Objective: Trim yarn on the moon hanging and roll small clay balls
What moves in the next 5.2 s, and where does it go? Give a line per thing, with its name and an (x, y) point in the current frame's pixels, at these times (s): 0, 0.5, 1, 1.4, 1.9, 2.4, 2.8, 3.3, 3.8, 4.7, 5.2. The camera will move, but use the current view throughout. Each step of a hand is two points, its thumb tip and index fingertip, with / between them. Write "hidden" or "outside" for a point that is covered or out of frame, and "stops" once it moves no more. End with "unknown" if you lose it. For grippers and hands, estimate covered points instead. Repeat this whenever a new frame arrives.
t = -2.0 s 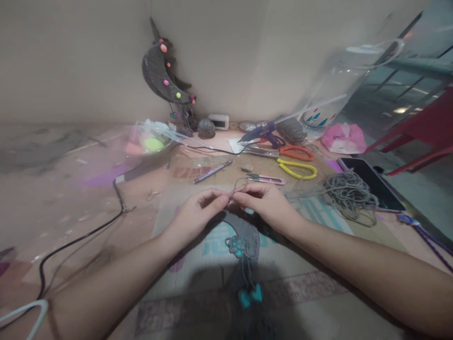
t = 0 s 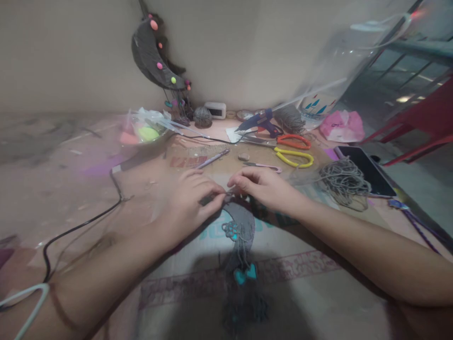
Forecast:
left hand: (224, 194)/(222, 199) (220, 190)/(219, 194) (224, 190)/(226, 193) (226, 193)/(227, 196) (226, 189)/(227, 195) (229, 194)/(226, 202) (230, 194)/(229, 198) (231, 192)/(230, 193) (216, 189)/(213, 194) (205, 197)/(208, 202) (204, 206)/(206, 209)
right hand: (231, 181)/(231, 191) (224, 191)/(223, 188) (231, 184)/(230, 187) (232, 185)/(229, 187) (230, 184)/(222, 176) (226, 191)/(224, 189) (228, 189)/(226, 189) (226, 188)/(226, 188) (243, 166)/(237, 160) (263, 148)/(262, 149) (259, 133)/(264, 124)

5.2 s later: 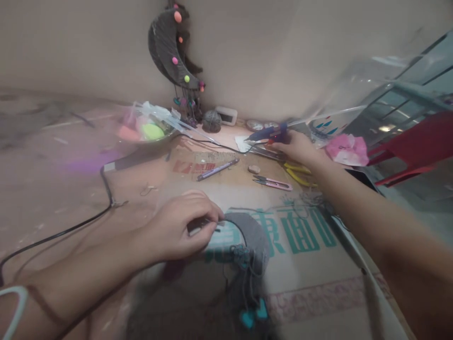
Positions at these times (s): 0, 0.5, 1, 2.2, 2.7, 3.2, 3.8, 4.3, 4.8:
blue hot glue gun: (270, 134) (332, 130) (287, 198) (273, 211) (276, 210) (273, 210) (278, 213) stops
right hand: (269, 146)/(274, 138) (303, 147)/(308, 150) (275, 211)/(275, 204) (267, 226)/(281, 219) (267, 224)/(283, 216) (264, 224)/(280, 218) (267, 229)/(283, 219) (264, 225)/(281, 218) (267, 230)/(284, 222)

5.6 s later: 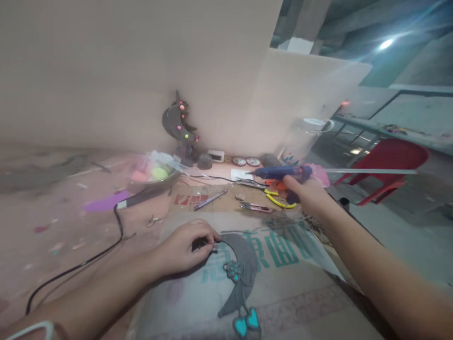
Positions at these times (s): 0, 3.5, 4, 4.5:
blue hot glue gun: (285, 174) (251, 168) stops
pink thread snips: (256, 208) (239, 235) stops
right hand: (277, 177)/(271, 187) (244, 233)/(233, 226) (245, 234)/(234, 227) (250, 233)/(237, 223)

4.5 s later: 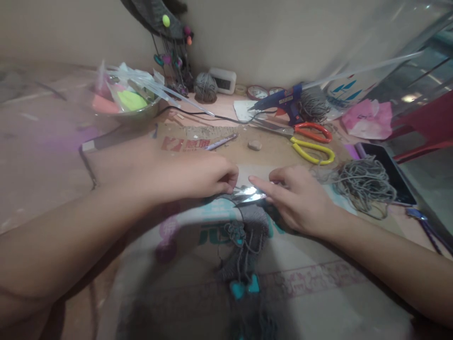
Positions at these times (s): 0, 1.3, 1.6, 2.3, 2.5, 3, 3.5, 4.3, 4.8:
blue hot glue gun: (281, 99) (281, 99) (281, 99) (280, 98) (280, 101) (341, 80) (321, 113) (278, 186) (279, 186)
pink thread snips: (251, 195) (267, 199) (270, 187) (275, 167) stops
left hand: (225, 186)/(227, 191) (227, 195)/(235, 194) (226, 194)/(231, 178) (210, 161)/(209, 168) (214, 166)/(208, 174) (215, 172)/(210, 186) (225, 195)/(220, 193) stops
right hand: (267, 196)/(250, 182) (287, 197)/(268, 172) (312, 156)/(294, 140) (296, 122)/(298, 110) (283, 116)/(286, 105) (301, 109)/(305, 116) unknown

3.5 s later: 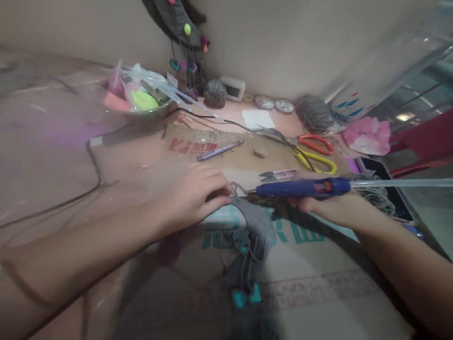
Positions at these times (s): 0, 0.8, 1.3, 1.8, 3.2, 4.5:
blue hot glue gun: (331, 128) (290, 196) (291, 196) (291, 201) (291, 112) (288, 114)
pink thread snips: (279, 175) (279, 175) (279, 175) (279, 175) (279, 175) (258, 199)

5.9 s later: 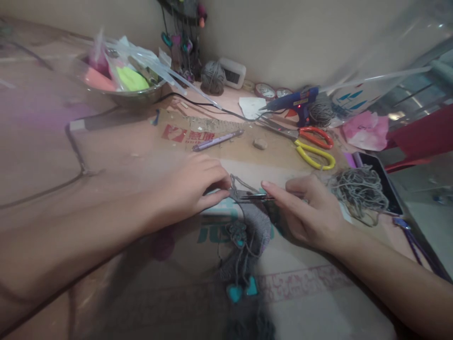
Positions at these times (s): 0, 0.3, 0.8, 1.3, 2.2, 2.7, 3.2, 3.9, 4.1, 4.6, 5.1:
gray yarn moon hanging with teal charms: (258, 225) (258, 224) (257, 224) (257, 224) (257, 225) (258, 224) (257, 221) (278, 219) (337, 245) hidden (232, 215)
pink thread snips: (260, 196) (257, 197) (295, 184) (260, 194) (253, 195) (255, 193) (322, 144) (316, 166) (316, 166) (316, 166) (279, 156)
left hand: (230, 194)/(225, 192) (230, 193)/(225, 192) (231, 191)/(239, 186) (230, 190)/(238, 184) (230, 192)/(236, 187) (230, 192)/(236, 187) (229, 188)/(235, 162) (251, 188)/(238, 186) unknown
right hand: (283, 199)/(260, 184) (278, 200)/(254, 188) (298, 196)/(276, 173) (271, 199)/(257, 185) (263, 201)/(248, 188) (266, 198)/(251, 185) (321, 157)/(310, 139) (299, 205)/(278, 200) (367, 206)/(325, 214) unknown

